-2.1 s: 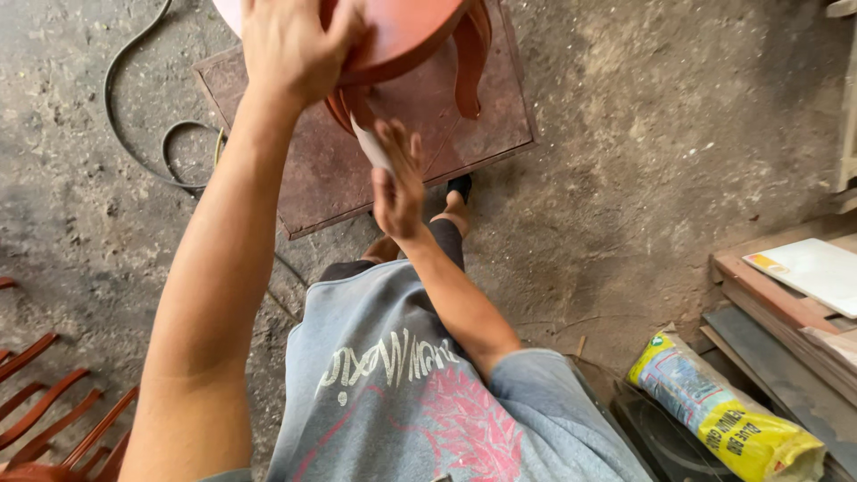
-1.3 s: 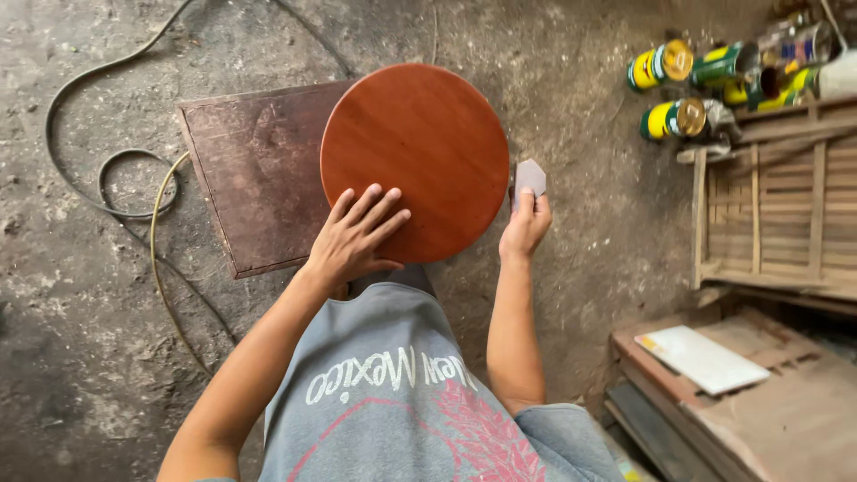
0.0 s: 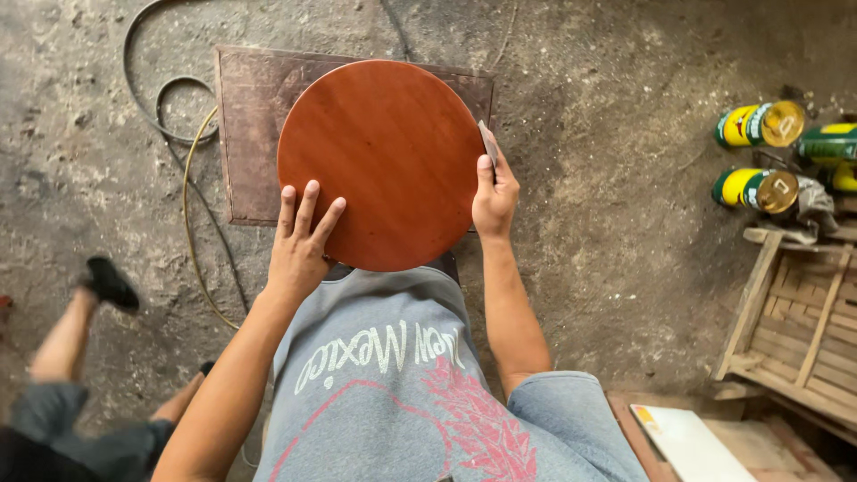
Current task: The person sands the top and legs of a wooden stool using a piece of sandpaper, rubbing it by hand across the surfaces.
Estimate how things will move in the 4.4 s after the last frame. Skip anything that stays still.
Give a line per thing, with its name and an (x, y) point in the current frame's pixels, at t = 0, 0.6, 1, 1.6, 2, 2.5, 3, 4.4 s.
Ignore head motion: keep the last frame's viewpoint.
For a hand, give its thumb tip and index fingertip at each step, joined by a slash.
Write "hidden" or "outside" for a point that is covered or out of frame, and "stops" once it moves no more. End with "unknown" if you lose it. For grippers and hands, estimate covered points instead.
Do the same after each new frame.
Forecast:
round reddish-brown wooden stool: (384, 165) (374, 162) (381, 162) (388, 174) (388, 174) (387, 170) (393, 140) (528, 100)
small gray piece of sandpaper: (487, 143) (470, 246) (407, 215) (334, 165) (352, 293) (316, 259) (331, 229) (418, 128)
left hand: (337, 252)/(342, 202) (337, 243)/(348, 206) (333, 254)/(341, 225) (289, 279)/(283, 251) (324, 291)/(329, 256) (315, 266)/(311, 260) (332, 239)/(332, 220) (421, 153)/(419, 118)
right hand: (484, 155)/(484, 131) (463, 253)/(473, 240) (396, 236)/(401, 210) (334, 193)/(327, 166) (355, 290)/(356, 281) (369, 252)/(363, 202) (384, 225)/(361, 179) (589, 95)/(593, 82)

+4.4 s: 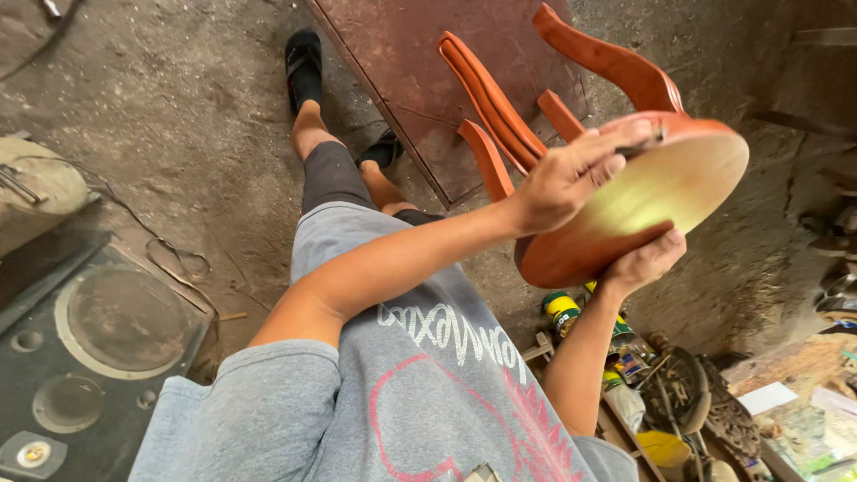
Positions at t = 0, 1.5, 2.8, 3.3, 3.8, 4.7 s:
round reddish-brown wooden stool: (603, 174) (629, 186) (621, 161) (614, 164) (610, 178) (597, 152)
small gray piece of sandpaper: (640, 139) (453, 32) (529, 110) (533, 133) outside (478, 85)
left hand: (619, 164)/(644, 129) (456, 49)/(454, 26) (513, 147)/(533, 112) (508, 170)/(550, 165) outside (441, 93)/(458, 93)
right hand: (677, 236)/(666, 222) (692, 251)/(674, 229) (698, 224)/(680, 203) (689, 226)/(672, 207) (688, 231)/(666, 205) (674, 216)/(651, 195)

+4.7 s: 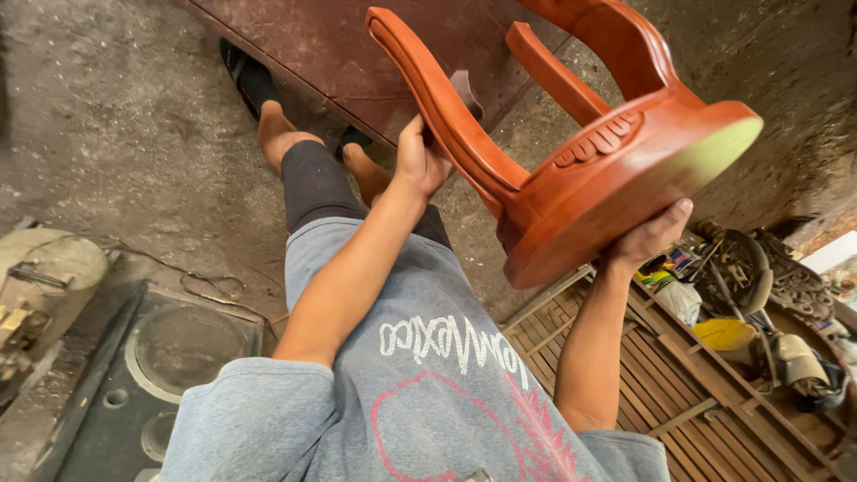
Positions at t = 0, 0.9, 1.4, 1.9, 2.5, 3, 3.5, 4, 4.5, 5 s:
round reddish-brown wooden stool: (596, 154) (596, 140) (566, 120) (624, 111) (608, 89) (596, 95) (583, 132) (578, 202) (606, 208) (605, 213)
small gray piece of sandpaper: (462, 96) (359, 103) (502, 183) (591, 183) (605, 233) (611, 187) (518, 260) hidden hidden hidden
left hand: (424, 111)/(442, 108) (342, 110)/(356, 112) (478, 194)/(479, 195) (564, 187)/(574, 174) (514, 170)/(567, 169) (507, 169)/(562, 155) (522, 178)/(583, 153) (540, 244)/(601, 210) (567, 238)/(621, 219) (562, 239)/(608, 225)
right hand: (689, 210)/(662, 188) (685, 187)/(667, 178) (641, 148)/(643, 141) (646, 200)/(670, 169) (603, 234)/(602, 221) (618, 190)/(611, 168) (510, 269)/(532, 255) (461, 158)/(460, 148) (424, 157)/(424, 140) (453, 170)/(455, 162)

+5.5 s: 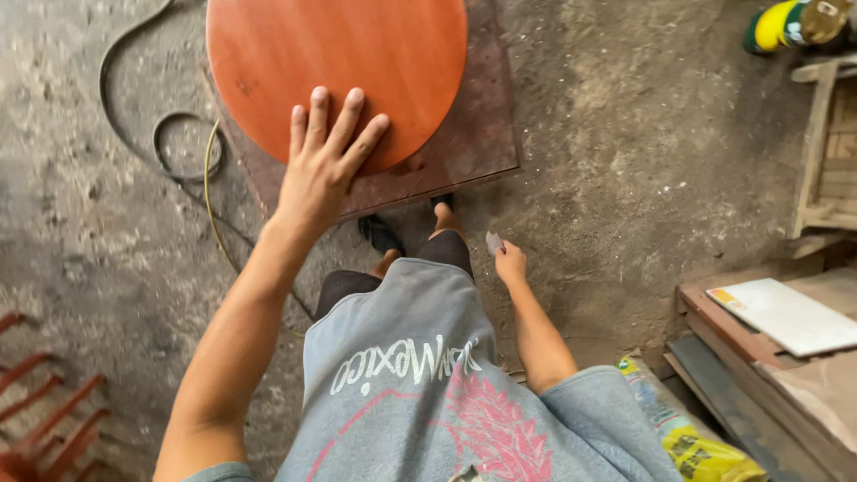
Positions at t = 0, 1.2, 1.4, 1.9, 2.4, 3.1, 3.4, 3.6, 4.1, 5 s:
round reddish-brown wooden stool: (337, 60) (345, 105) (351, 121) (367, 119) (349, 125) (337, 114) (331, 127) (348, 120) (364, 148) (296, 147)
small gray piece of sandpaper: (494, 244) (371, 116) (321, 160) (256, 153) (286, 148) (456, 127) (416, 68) (398, 31) (419, 64) (411, 196)
left hand: (350, 159)/(382, 116) (278, 172)/(243, 151) (268, 178)/(242, 152) (305, 194)/(293, 165) (285, 222)/(291, 174) (328, 216)/(320, 198) (334, 226)/(340, 215) (339, 230)/(334, 213) (302, 212)/(299, 206) (258, 126)/(192, 78)
right hand: (494, 239)/(496, 233) (390, 145)/(372, 135) (329, 186)/(303, 163) (282, 168)/(244, 144) (308, 189)/(274, 161) (482, 94)/(454, 97) (429, 27)/(417, 25) outside/(387, 3) (437, 23)/(414, 34) (421, 191)/(420, 176)

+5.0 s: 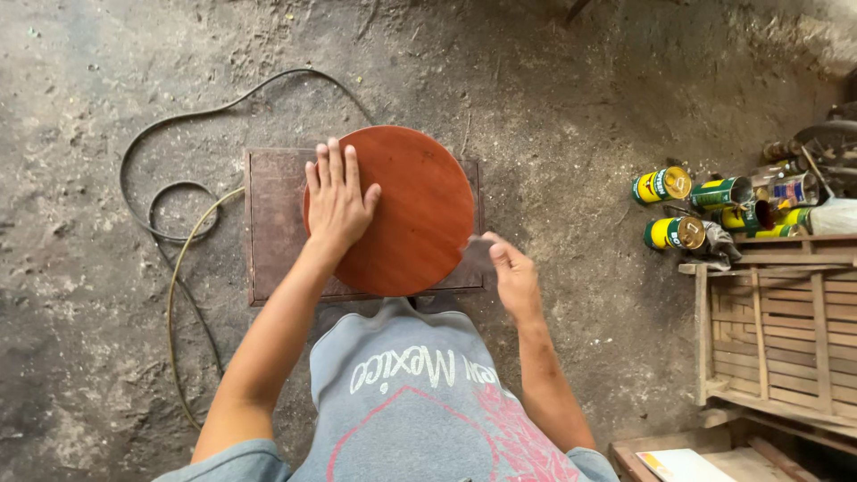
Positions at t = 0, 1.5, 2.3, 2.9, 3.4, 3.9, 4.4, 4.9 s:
round reddish-brown wooden stool: (391, 210) (378, 200) (399, 197) (424, 192) (425, 204) (420, 184) (400, 188) (407, 198)
small gray piece of sandpaper: (478, 253) (340, 175) (415, 204) (459, 170) (435, 151) (467, 205) (465, 185) (378, 142)
left hand: (375, 189)/(348, 150) (372, 276)/(368, 248) (341, 226)/(307, 207) (360, 247)/(350, 251) (348, 251)/(345, 256) (327, 144)/(317, 157) (376, 217)/(343, 182) (391, 272)/(362, 241)
right hand: (491, 248)/(484, 242) (352, 203)/(334, 180) (411, 229)/(403, 205) (476, 156)/(471, 147) (448, 129)/(437, 137) (482, 183)/(470, 187) (471, 198)/(468, 187) (383, 168)/(371, 145)

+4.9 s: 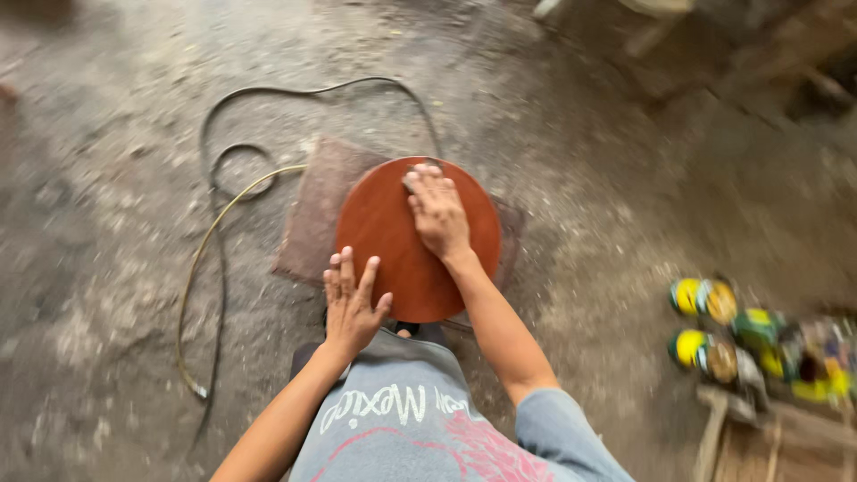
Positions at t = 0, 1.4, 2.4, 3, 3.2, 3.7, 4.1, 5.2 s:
round reddish-brown wooden stool: (418, 240) (283, 359) (283, 359) (283, 359) (283, 359) (202, 316) (203, 280) (206, 229)
small gray piece of sandpaper: (422, 178) (390, 220) (351, 219) (290, 259) (269, 273) (290, 292) (290, 231) (329, 273)
left hand: (389, 297)/(373, 260) outside outside (366, 475)/outside (297, 468)/(280, 477) (278, 317)/(231, 293) (281, 335)/(247, 292) (256, 223)/(241, 183)
right hand: (417, 202)/(415, 178) (378, 236)/(380, 214) (348, 237)/(346, 233) (271, 243)/(252, 233) (295, 295)/(272, 287) (293, 325)/(279, 297) (279, 258)/(280, 227) (310, 291)/(323, 265)

